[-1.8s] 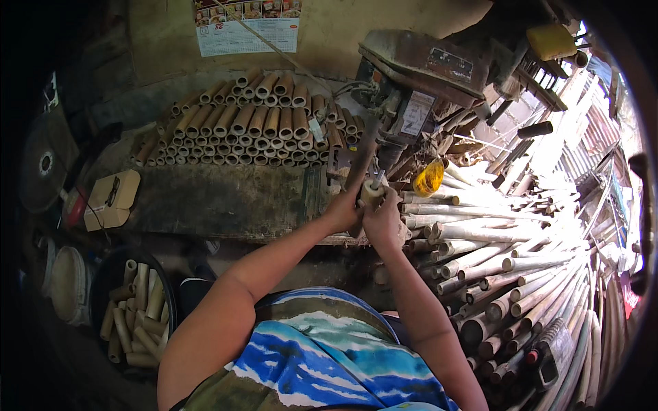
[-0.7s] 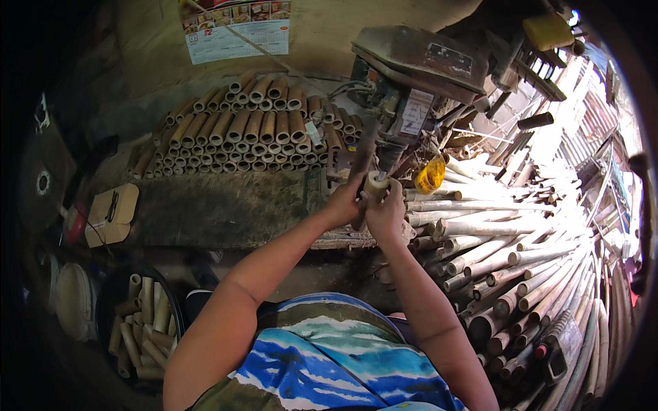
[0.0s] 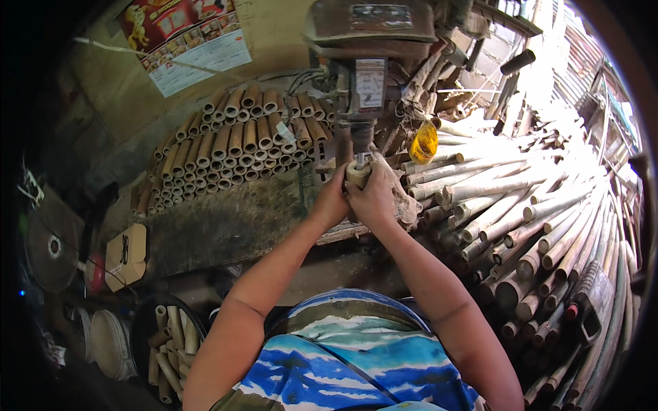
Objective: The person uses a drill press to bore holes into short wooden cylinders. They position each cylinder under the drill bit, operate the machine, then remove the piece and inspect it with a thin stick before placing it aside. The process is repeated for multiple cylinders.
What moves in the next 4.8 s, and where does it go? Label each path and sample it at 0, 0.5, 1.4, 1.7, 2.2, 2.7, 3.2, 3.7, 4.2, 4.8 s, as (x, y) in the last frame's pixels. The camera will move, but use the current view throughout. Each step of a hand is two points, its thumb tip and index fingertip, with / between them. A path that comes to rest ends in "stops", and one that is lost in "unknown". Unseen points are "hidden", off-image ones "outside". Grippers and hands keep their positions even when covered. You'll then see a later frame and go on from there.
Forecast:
short bamboo cylinder: (357, 178) (354, 177) (353, 167) (351, 170) (354, 172) (353, 169) (354, 195) (355, 242) (341, 237) (309, 240)
left hand: (354, 192)/(349, 160) (350, 192)/(349, 163) (349, 184)/(350, 162) (348, 187)/(344, 158) (346, 189)/(345, 159) (350, 187)/(349, 160) (352, 207)/(348, 180) (354, 253)/(350, 225) (351, 250)/(341, 224) (302, 232)/(310, 229)
right hand: (351, 184)/(369, 165) (351, 186)/(366, 163) (350, 177)/(368, 159) (352, 179)/(366, 161) (353, 182)/(365, 162) (352, 179)/(365, 159) (350, 202)/(361, 185) (356, 253)/(359, 226) (351, 261)/(353, 228) (381, 213)/(388, 208)

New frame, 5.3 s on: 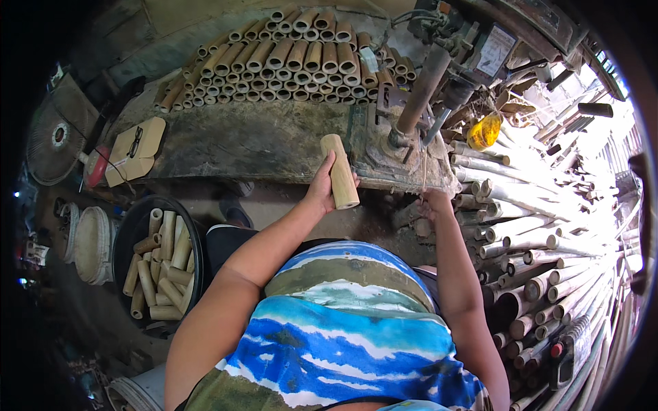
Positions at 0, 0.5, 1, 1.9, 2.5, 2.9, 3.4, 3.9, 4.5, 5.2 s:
short bamboo cylinder: (339, 172) (365, 177) (369, 177) (377, 198) (385, 206) (391, 219) (391, 211) stops
thin wooden stick: (425, 171) (424, 201) (443, 217) (430, 208) (434, 210) (445, 212) (450, 198) (466, 202) (488, 218) (489, 220)
left hand: (328, 151)/(347, 161) (355, 154)/(375, 169) (361, 154)/(378, 169) (372, 172)/(382, 183) (383, 186)/(395, 208) (393, 198)/(400, 218) (390, 195)/(402, 200) (390, 199)/(398, 192) (389, 194)/(397, 180) (389, 196)/(403, 186)
right hand: (421, 190)/(420, 191) (395, 194)/(393, 192) (392, 199)/(392, 197) (401, 193)/(396, 193) (407, 198)/(405, 199) (416, 210)/(415, 212) (421, 207)/(419, 208) stops

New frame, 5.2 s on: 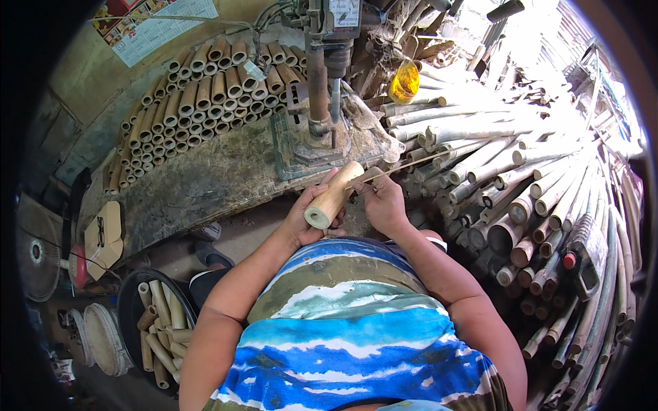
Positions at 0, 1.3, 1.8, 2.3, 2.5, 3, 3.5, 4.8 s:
thin wooden stick: (405, 165) (410, 163) (411, 165) (414, 158) (416, 158) (412, 147) (412, 150) (413, 156)
right hand: (357, 184)/(355, 184) (360, 181)/(355, 180) (357, 180)/(354, 178) (365, 175)/(364, 172) (365, 177)/(364, 174) (360, 178)/(360, 172) (368, 167)/(368, 166) (369, 171)/(367, 170)

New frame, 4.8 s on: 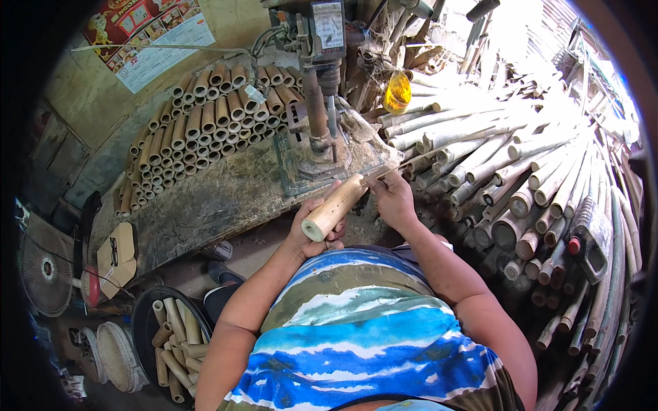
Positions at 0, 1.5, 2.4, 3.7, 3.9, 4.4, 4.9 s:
short bamboo cylinder: (334, 207) (319, 187) (334, 208) (353, 210) (353, 208) (349, 210) (340, 212)
thin wooden stick: (409, 162) (397, 168) (367, 173) (392, 175) stops
left hand: (320, 197)/(340, 181) (345, 208)/(330, 190) (314, 188)/(337, 201) (338, 191)/(355, 208) (339, 192)/(355, 207) (338, 192)/(353, 207) (335, 205)/(335, 196)
right hand: (369, 180)/(367, 180) (359, 188)/(359, 187) (346, 183)/(343, 189) (370, 191)/(368, 195) (368, 191)/(366, 196) (366, 192)/(365, 196) (358, 193)/(356, 196)

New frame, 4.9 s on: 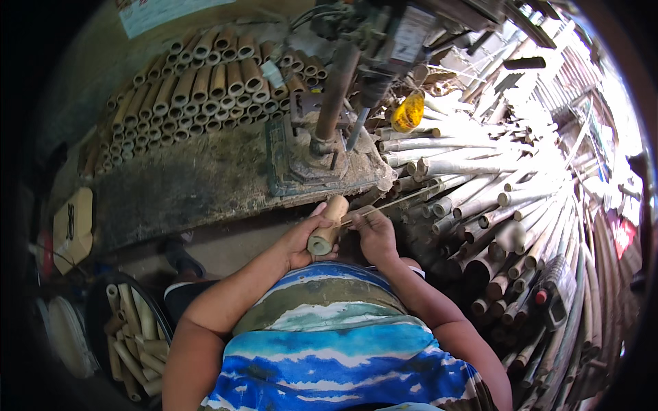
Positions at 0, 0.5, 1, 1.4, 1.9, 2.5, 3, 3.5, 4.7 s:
short bamboo cylinder: (328, 225) (230, 225) (221, 241) (220, 239) (220, 239) (224, 215) (270, 187) (278, 196) (279, 210)
thin wooden stick: (396, 201) (410, 163) (408, 84) (415, 77) hidden hidden (305, 145) (296, 143) (279, 150)
left hand: (326, 219)/(324, 205) (238, 246)/(234, 227) (230, 256)/(227, 244) (229, 254)/(224, 241) (228, 254)/(224, 241) (227, 225)/(233, 215) (261, 186)/(281, 187) (271, 194)/(290, 194) (264, 197)/(292, 198)
right hand: (355, 212)/(351, 214) (398, 186)/(396, 187) (398, 92)/(403, 93) (396, 86)/(400, 88) (390, 76)/(397, 80) (417, 103)/(415, 105) (302, 209)/(297, 205) (302, 218)/(304, 207) (296, 218)/(294, 208)

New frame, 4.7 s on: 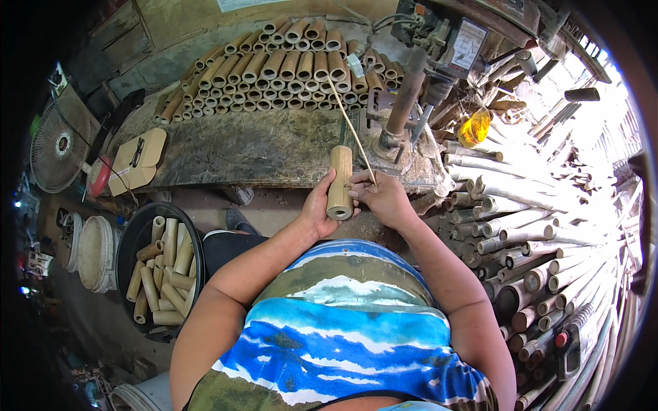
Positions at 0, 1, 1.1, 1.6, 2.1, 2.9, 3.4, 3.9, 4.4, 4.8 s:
short bamboo cylinder: (340, 183) (344, 188) (343, 188) (343, 185) (343, 185) (343, 188) (346, 210) (373, 168) (380, 160) (375, 155)
thin wooden stick: (352, 129) (365, 129) (354, 134) (313, 164) (314, 165) (351, 135) (335, 178) (391, 153) (409, 157) (403, 147)
left hand: (330, 168)/(354, 176) (334, 174)/(356, 188) (334, 175)/(356, 187) (337, 178)/(354, 189) (337, 179)/(354, 190) (340, 181)/(355, 191) (344, 199)/(364, 208) (345, 147)/(354, 152) (352, 143)/(350, 139) (358, 144)/(353, 137)
right hand: (354, 191)/(354, 184) (358, 189)/(354, 189) (358, 192)/(355, 189) (363, 198)/(356, 192) (362, 199)/(357, 195) (354, 197)/(356, 193) (380, 200)/(366, 173) (386, 189)/(398, 178) (385, 179)/(395, 180) (375, 176)/(383, 182)

